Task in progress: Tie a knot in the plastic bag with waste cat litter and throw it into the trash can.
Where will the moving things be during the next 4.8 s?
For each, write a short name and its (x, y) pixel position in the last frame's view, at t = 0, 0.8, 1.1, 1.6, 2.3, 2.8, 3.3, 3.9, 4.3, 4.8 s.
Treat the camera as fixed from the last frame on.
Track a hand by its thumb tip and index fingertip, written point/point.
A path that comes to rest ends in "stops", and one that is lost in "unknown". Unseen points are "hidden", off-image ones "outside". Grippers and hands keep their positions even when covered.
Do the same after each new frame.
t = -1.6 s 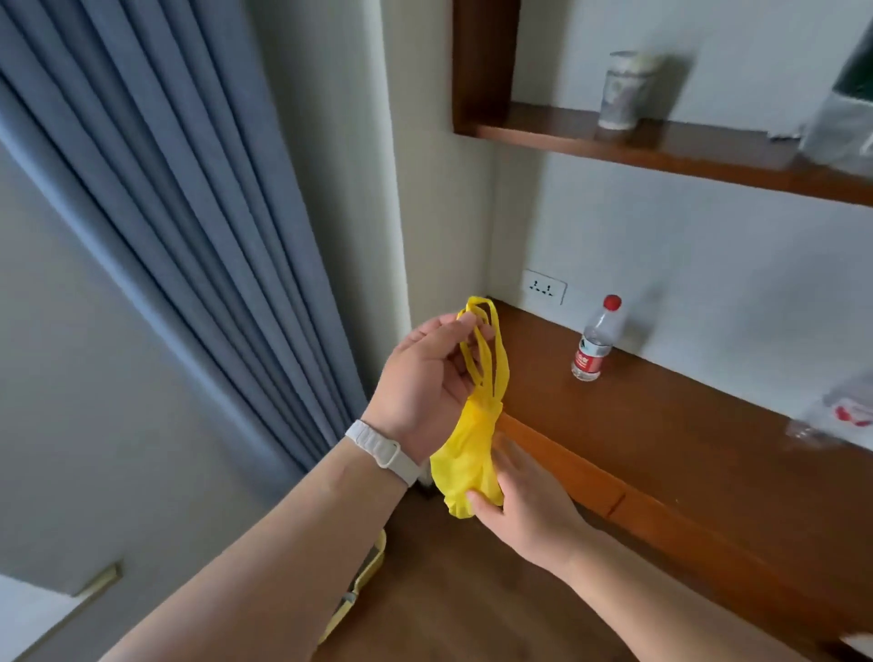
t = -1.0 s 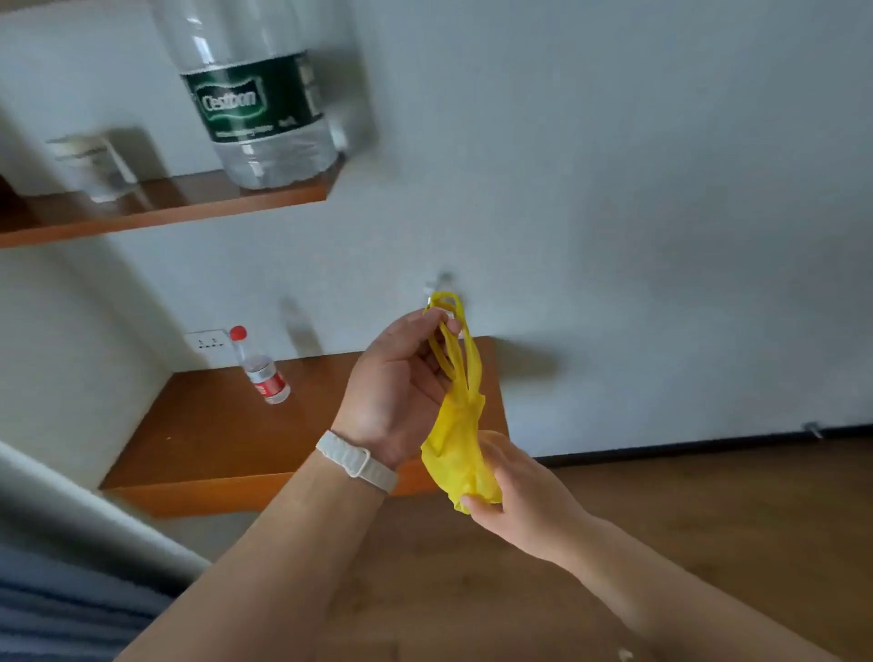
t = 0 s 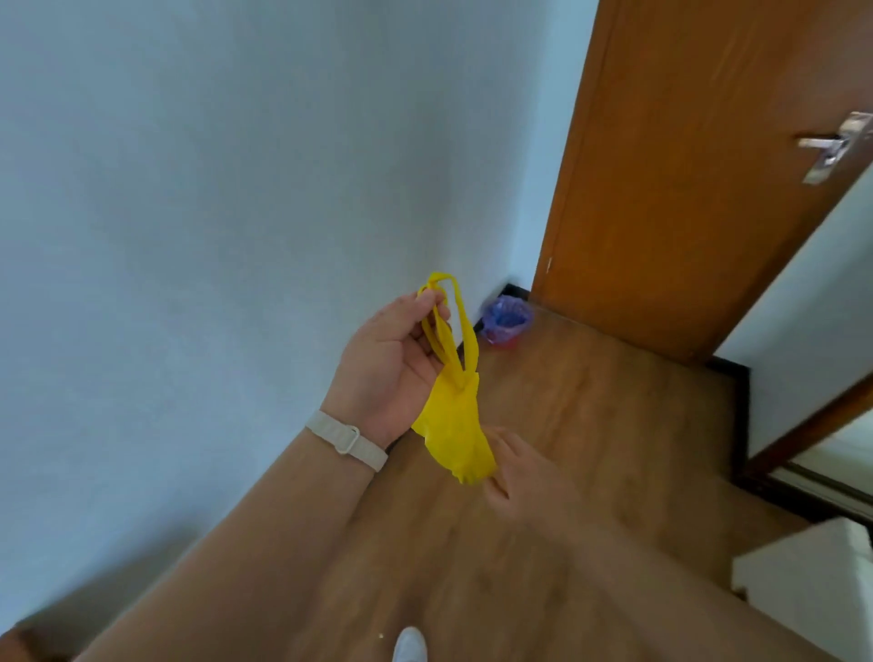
small yellow plastic bag: (453, 410) (496, 298) (564, 264) (589, 238) (564, 198) (545, 207) (544, 229) (520, 290) (516, 310) (515, 312)
left hand: (434, 296)/(445, 298) (520, 204)/(529, 199) (610, 158)/(617, 157) (627, 140)/(632, 142) (581, 119)/(584, 120) (562, 135)/(566, 134) (556, 167)/(559, 165) (526, 250)/(528, 249) (514, 288)/(514, 288) (527, 250)/(515, 258)
right hand: (482, 482)/(468, 428) (477, 336)/(499, 306) (550, 271)/(570, 229) (588, 240)/(602, 217) (561, 193)/(565, 175) (548, 198)/(547, 188) (552, 215)/(549, 210) (535, 273)/(531, 271) (533, 284)/(533, 285) (542, 249)/(541, 252)

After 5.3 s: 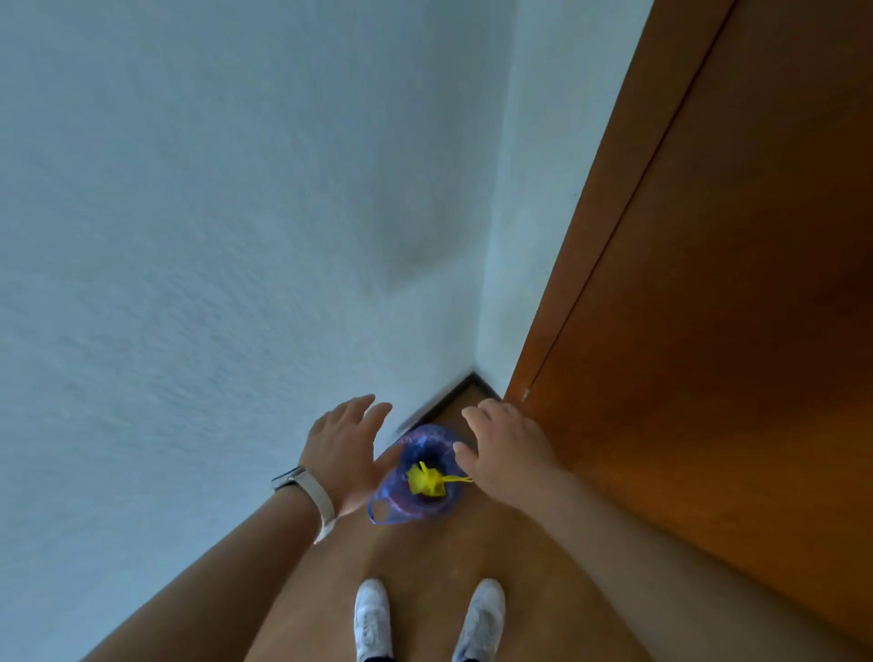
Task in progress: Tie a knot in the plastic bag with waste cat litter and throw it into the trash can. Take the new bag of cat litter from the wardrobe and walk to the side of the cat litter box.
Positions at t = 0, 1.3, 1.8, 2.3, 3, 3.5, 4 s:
left hand: (399, 445)/(385, 413) outside unknown

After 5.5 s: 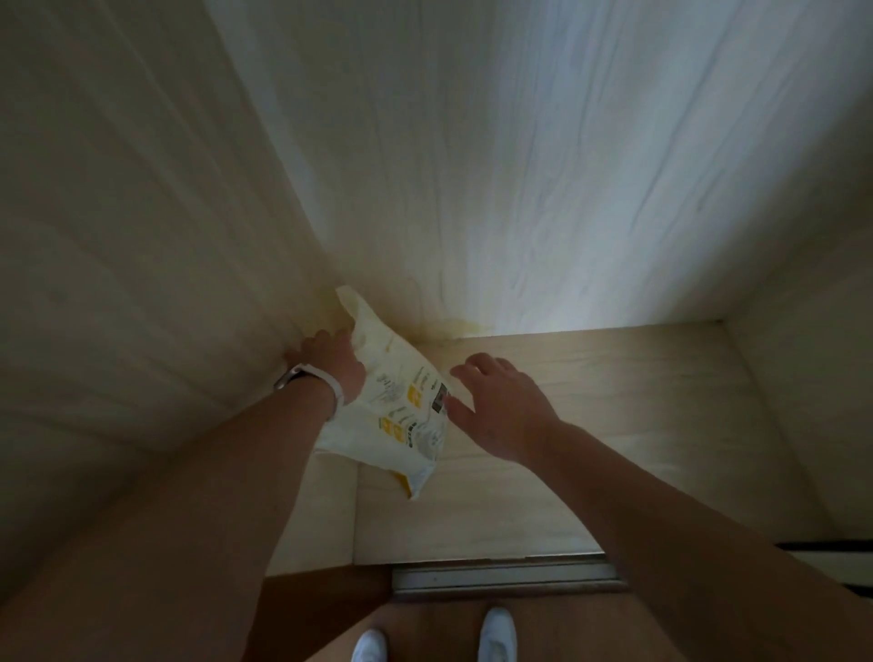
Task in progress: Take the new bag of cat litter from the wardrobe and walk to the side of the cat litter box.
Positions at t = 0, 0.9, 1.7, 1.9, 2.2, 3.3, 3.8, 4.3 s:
white and yellow cat litter bag: (386, 403) (464, 443) outside outside outside outside outside hidden
left hand: (354, 357)/(344, 335) (452, 438)/(445, 429) (442, 562)/(422, 613) (431, 637)/outside outside outside unknown
right hand: (444, 394)/(452, 367) (479, 426)/(470, 430) (541, 576)/(568, 611) outside outside outside unknown

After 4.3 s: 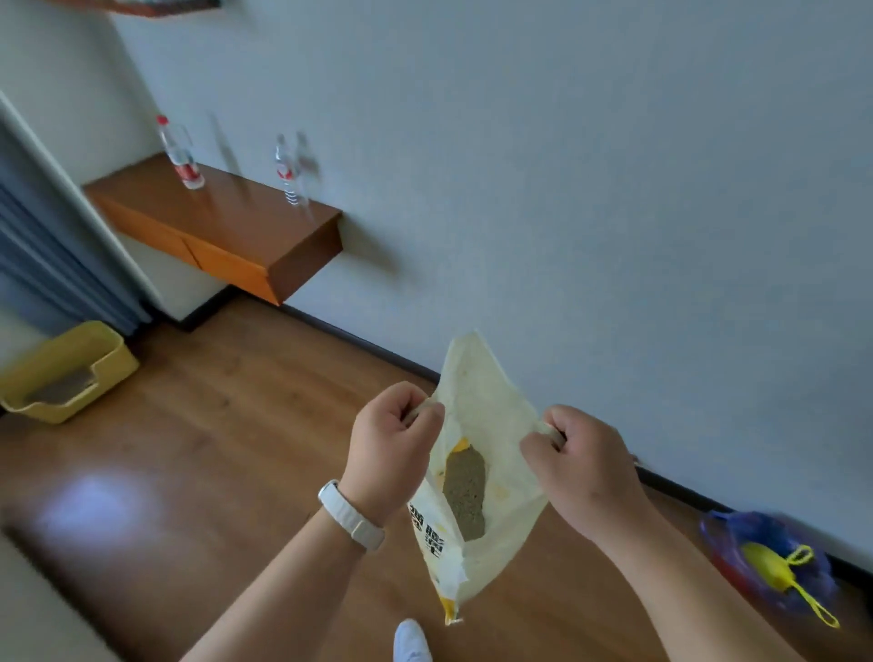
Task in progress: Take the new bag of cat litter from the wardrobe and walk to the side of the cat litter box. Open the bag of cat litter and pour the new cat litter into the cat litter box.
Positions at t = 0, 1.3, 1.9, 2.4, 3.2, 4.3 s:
white and yellow cat litter bag: (472, 485) (116, 248) outside outside outside (6, 374)
left hand: (431, 403)/(416, 426) (68, 256)/(64, 261) outside outside outside outside
right hand: (535, 437)/(570, 453) (143, 224)/(161, 222) outside outside outside (7, 364)/(18, 365)

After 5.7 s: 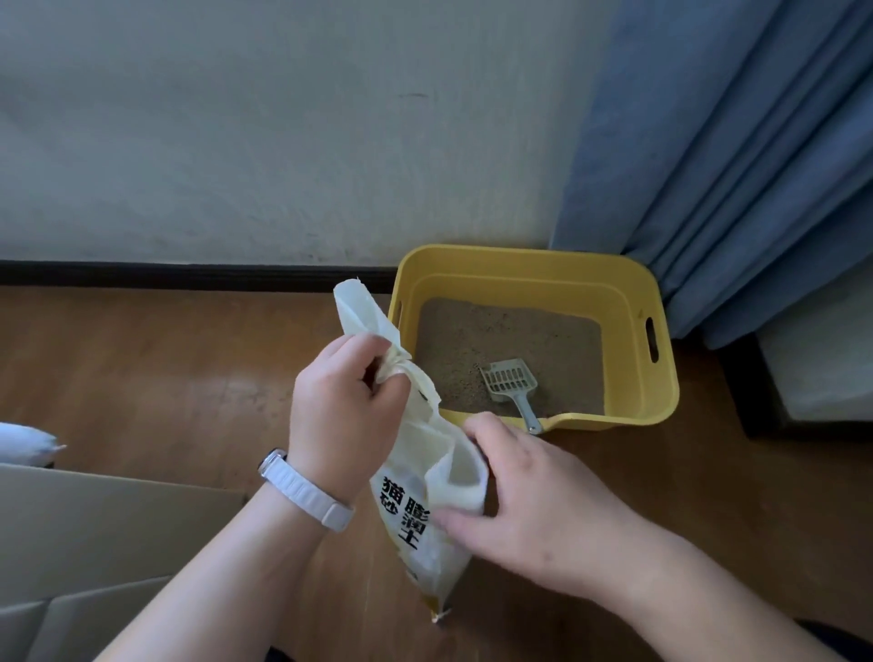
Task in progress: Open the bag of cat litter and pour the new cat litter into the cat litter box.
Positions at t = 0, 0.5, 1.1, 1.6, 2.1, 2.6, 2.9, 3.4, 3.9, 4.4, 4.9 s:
white and yellow cat litter bag: (420, 471) (451, 486) (426, 490) (404, 461) (390, 452) (419, 453) (439, 458) (443, 466) (462, 408) (567, 323) (644, 271)
left hand: (383, 375)/(386, 376) (480, 425)/(444, 390) (427, 395)/(424, 384) (362, 361)/(361, 363) (314, 342)/(329, 327) (356, 368)/(376, 376) (454, 472)/(427, 373) (439, 410)/(394, 435) (435, 337)/(386, 399) (579, 166)/(491, 258) (735, 62)/(674, 164)
right hand: (425, 509)/(447, 454) (455, 406)/(476, 430) (421, 429)/(428, 426) (426, 487)/(442, 474) (436, 464)/(453, 480) (432, 432)/(472, 456) (429, 420)/(474, 441) (422, 401)/(447, 427) (604, 343)/(563, 345) (655, 320)/(622, 312) (613, 365)/(590, 332)

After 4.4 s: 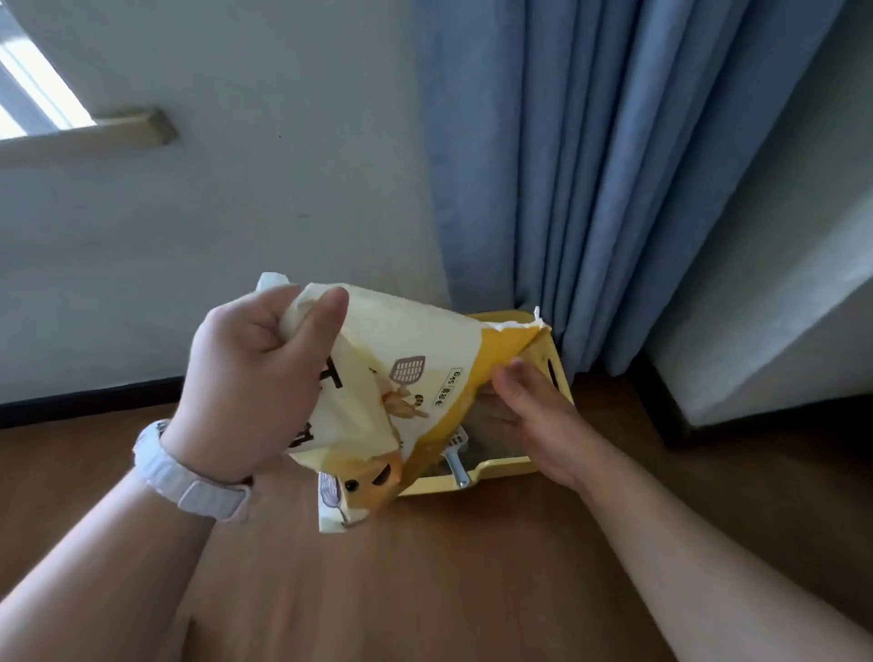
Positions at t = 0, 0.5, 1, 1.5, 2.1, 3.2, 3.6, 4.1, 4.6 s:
white and yellow cat litter bag: (396, 389) (462, 335) (469, 325) (465, 319) (451, 304) (482, 293) (479, 285) (502, 287) (519, 291)
left hand: (334, 286)/(289, 357) (413, 210)/(405, 272) (438, 271)/(392, 214) (403, 285)/(376, 267) (381, 271)/(384, 272) (406, 310)/(385, 265) (399, 307)/(373, 262) (417, 307)/(406, 293) (436, 311)/(421, 295)
right hand: (480, 371)/(477, 365) (483, 412)/(471, 385) (528, 370)/(527, 353) (557, 327)/(552, 327) (550, 298)/(550, 303) (581, 284)/(580, 293) (581, 277)/(581, 288) (603, 272)/(612, 286) (617, 274)/(625, 288)

